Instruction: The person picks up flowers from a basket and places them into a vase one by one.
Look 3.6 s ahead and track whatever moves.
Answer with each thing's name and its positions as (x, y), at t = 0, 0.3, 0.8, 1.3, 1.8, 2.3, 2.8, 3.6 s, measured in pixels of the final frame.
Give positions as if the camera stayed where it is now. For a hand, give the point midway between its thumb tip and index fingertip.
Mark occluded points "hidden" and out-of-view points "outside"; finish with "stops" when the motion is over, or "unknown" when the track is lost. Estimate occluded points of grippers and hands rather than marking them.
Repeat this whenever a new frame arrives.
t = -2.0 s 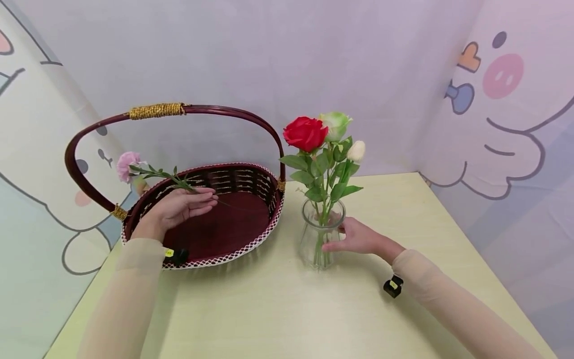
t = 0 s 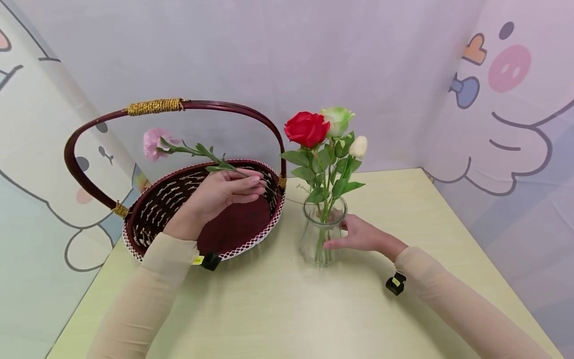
pink carnation: (208, 156) (225, 157) (248, 160) (257, 162) (272, 163) (289, 158) (302, 167) (307, 179)
left hand: (258, 180) (272, 186) (293, 197) (303, 197) (315, 199) (329, 203) (334, 214) (330, 220)

